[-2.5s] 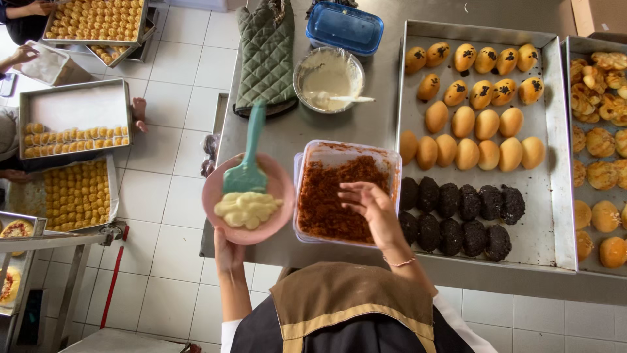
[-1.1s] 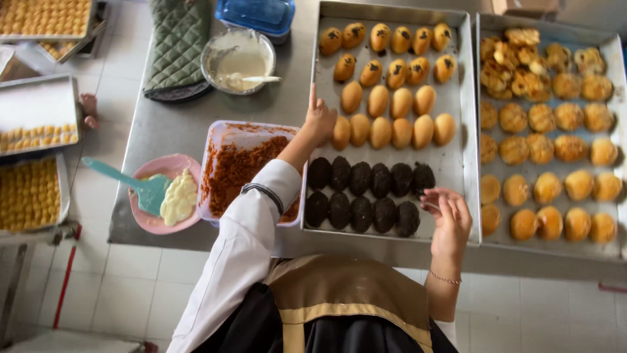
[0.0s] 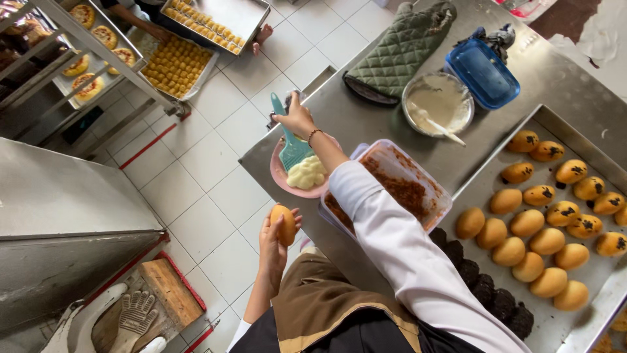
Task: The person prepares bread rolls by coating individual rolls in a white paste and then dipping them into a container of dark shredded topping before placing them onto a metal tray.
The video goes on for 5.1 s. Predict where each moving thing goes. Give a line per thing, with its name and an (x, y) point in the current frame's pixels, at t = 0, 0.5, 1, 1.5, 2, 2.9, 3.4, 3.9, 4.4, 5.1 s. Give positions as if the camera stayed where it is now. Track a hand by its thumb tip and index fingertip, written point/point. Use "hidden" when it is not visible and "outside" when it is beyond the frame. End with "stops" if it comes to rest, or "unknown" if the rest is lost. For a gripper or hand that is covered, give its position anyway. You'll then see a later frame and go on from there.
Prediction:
teal pastry brush: (289, 135) (290, 142) (389, 148) (491, 255) (510, 310) (495, 324) (494, 318) (487, 308) (503, 307) (568, 276)
oval golden bread roll: (283, 225) (264, 199) (294, 142) (454, 213) (485, 243) (480, 243) (489, 242) (492, 244) (489, 230) (489, 235)
left hand: (280, 216)/(282, 208) (250, 198)/(266, 187) (290, 151)/(277, 126) (449, 218)/(459, 187) (481, 243)/(502, 236) (475, 248)/(504, 242) (483, 244)/(509, 239) (487, 240)/(486, 237) (480, 230)/(485, 224) (481, 241)/(478, 231)
right hand: (274, 119)/(293, 92) (284, 140)/(284, 134) (416, 142)/(413, 142) (525, 281)/(522, 277) (541, 352)/outside outside outside outside/(499, 351) outside (619, 297)/(615, 297)

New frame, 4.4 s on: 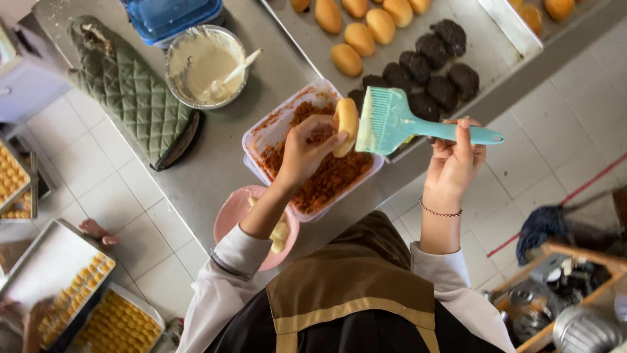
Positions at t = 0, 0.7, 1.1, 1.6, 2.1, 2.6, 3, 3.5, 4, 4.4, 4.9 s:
teal pastry brush: (418, 126) (398, 62) (384, 68) (403, 54) (401, 40) (404, 80) (413, 65) (418, 130) (410, 111) (416, 98) (405, 142)
oval golden bread roll: (345, 126) (350, 126) (348, 122) (358, 124) (356, 125) (327, 134) (343, 141) (323, 137) (333, 137) (343, 139) (314, 145)
left hand: (343, 134)/(338, 124) (354, 134)/(344, 133) (351, 134)/(344, 135) (352, 136)/(348, 134) (349, 142)/(345, 141) (322, 149)/(319, 147) (329, 156)/(328, 155) (321, 152)/(317, 151) (336, 148)/(331, 143) (341, 151)/(338, 152) (312, 158)/(308, 156)
right hand: (465, 122)/(464, 122) (425, 27)/(425, 27) (405, 31)/(404, 30) (428, 7)/(425, 11) (420, 1)/(421, 5) (428, 54)/(423, 51) (437, 37)/(434, 35) (436, 134)/(438, 123) (425, 110)/(427, 104) (430, 98)/(431, 92) (420, 149)/(420, 143)

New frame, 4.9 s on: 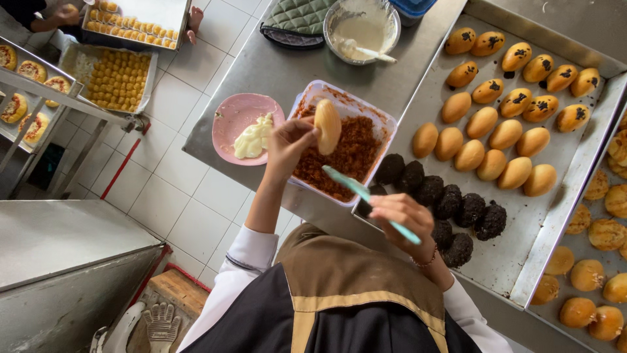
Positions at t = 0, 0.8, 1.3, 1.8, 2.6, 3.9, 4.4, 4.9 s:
pink bowl of white paste: (248, 128) (248, 128) (248, 128) (229, 117) (209, 108) (417, 238) stops
teal pastry brush: (368, 198) (497, 196) (534, 238) (542, 271) (417, 252) (577, 278) (562, 269) (554, 276)
plastic container of shredded topping: (336, 142) (336, 142) (336, 142) (336, 142) (336, 142) (336, 142) (305, 163) (344, 221)
oval golden bread roll: (327, 126) (307, 125) (294, 124) (294, 124) (294, 124) (294, 124) (278, 145) (315, 199)
left hand: (316, 132)/(317, 129) (319, 130)/(313, 125) (188, 140)/(194, 141) (190, 133)/(192, 129) (162, 131)/(159, 132) (265, 139)/(254, 129) (253, 147)/(257, 133) (295, 201)/(297, 186)
right hand: (369, 215)/(373, 211) (533, 213)/(534, 212) (583, 275)/(576, 270) (583, 315)/(582, 315) (440, 277)/(433, 277) (596, 306)/(577, 276) (582, 300)/(571, 288) (578, 309)/(564, 300)

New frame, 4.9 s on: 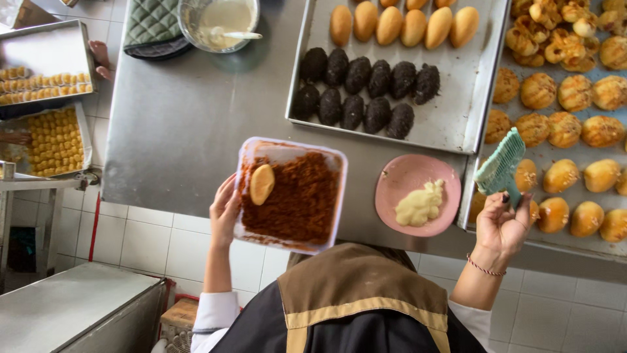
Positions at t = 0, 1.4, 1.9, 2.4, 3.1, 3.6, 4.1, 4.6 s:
teal pastry brush: (505, 172) (445, 164) (463, 181) (477, 197) (463, 190) (450, 190) (453, 193) (454, 196)
plastic container of shredded topping: (290, 194) (294, 169) stops
oval golden bread roll: (262, 183) (269, 159) stops
oval golden bread roll: (341, 25) (332, 3) (350, 155) (397, 175) (394, 170) (391, 160) (383, 170) (385, 167)
left hand: (236, 194)/(235, 178) (322, 24)/(312, 11) (338, 159)/(344, 140) (385, 181)/(391, 160) (382, 181)/(385, 176) (381, 172)/(384, 168) (371, 170)/(375, 170) (375, 174)/(377, 166)
right hand: (532, 194)/(518, 191) (453, 156)/(458, 158) (485, 171)/(489, 173) (524, 200)/(522, 198) (507, 192)/(510, 191) (495, 196)/(497, 198) (494, 199)/(495, 199) (489, 201)/(491, 202)

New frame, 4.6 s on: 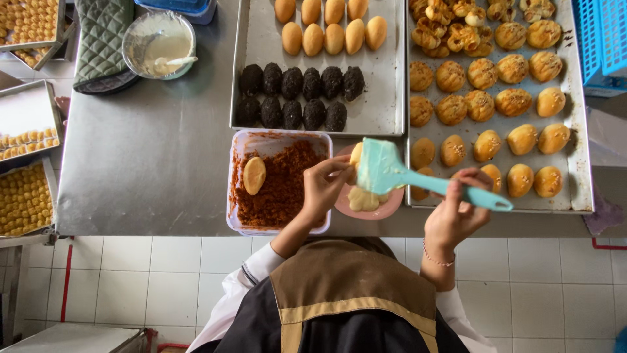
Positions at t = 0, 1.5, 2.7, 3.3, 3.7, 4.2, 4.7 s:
teal pastry brush: (421, 180) (380, 216) (429, 183) (375, 176) (423, 154) (405, 159) (416, 163)
oval golden bread roll: (357, 160) (348, 159) hidden (266, 166) stops
oval golden bread roll: (292, 38) (292, 38) (277, 43) (281, 79) (342, 157) (351, 166) (334, 153)
left hand: (349, 170)/(350, 162) (329, 158)/(334, 157) (285, 37)/(272, 45) (281, 91)/(274, 86) (335, 171)/(336, 162) (342, 170)/(349, 168) (331, 166)/(333, 162)
right hand: (452, 181)/(454, 182) (391, 235)/(396, 231) (452, 186)/(452, 187) (383, 165)/(390, 163) (452, 145)/(454, 144) (444, 151)/(445, 150) (440, 156)/(443, 156)

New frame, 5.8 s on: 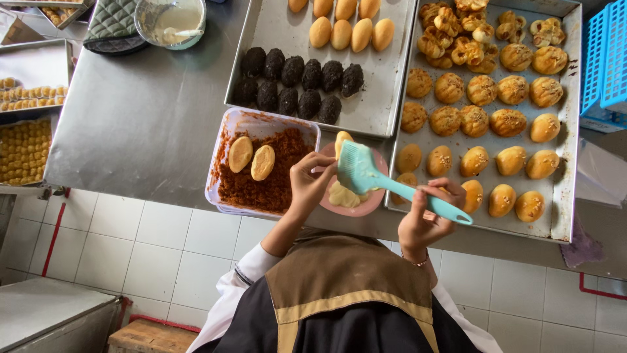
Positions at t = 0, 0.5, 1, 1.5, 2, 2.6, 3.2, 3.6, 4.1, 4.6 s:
teal pastry brush: (394, 185) (414, 171) (407, 172) (396, 175) (396, 195) (409, 196) (385, 183) (385, 183) (404, 178) (429, 181)
oval golden bread roll: (343, 146) (342, 165) (347, 174) (344, 176) (301, 150) (283, 164) stops
oval golden bread roll: (319, 32) (319, 32) (319, 32) (319, 32) (319, 32) (319, 32) (310, 9) (292, 130) (355, 198) (353, 185)
left hand: (335, 166)/(336, 162) (325, 168)/(328, 166) (337, 178)/(339, 173) (329, 179)/(331, 178) (294, 158)/(294, 156) (329, 71)/(318, 66) (316, 21)/(300, 22) (291, 135)/(293, 123) (298, 178)/(297, 166) (347, 186)/(340, 174)
right hand: (424, 191)/(428, 190) (452, 177)/(452, 174) (434, 173)/(436, 171) (407, 185)/(413, 181) (401, 207)/(406, 202) (430, 204)/(430, 203) (402, 178)/(407, 178) (396, 176)/(401, 179) (444, 181)/(445, 181) (469, 191)/(466, 189)

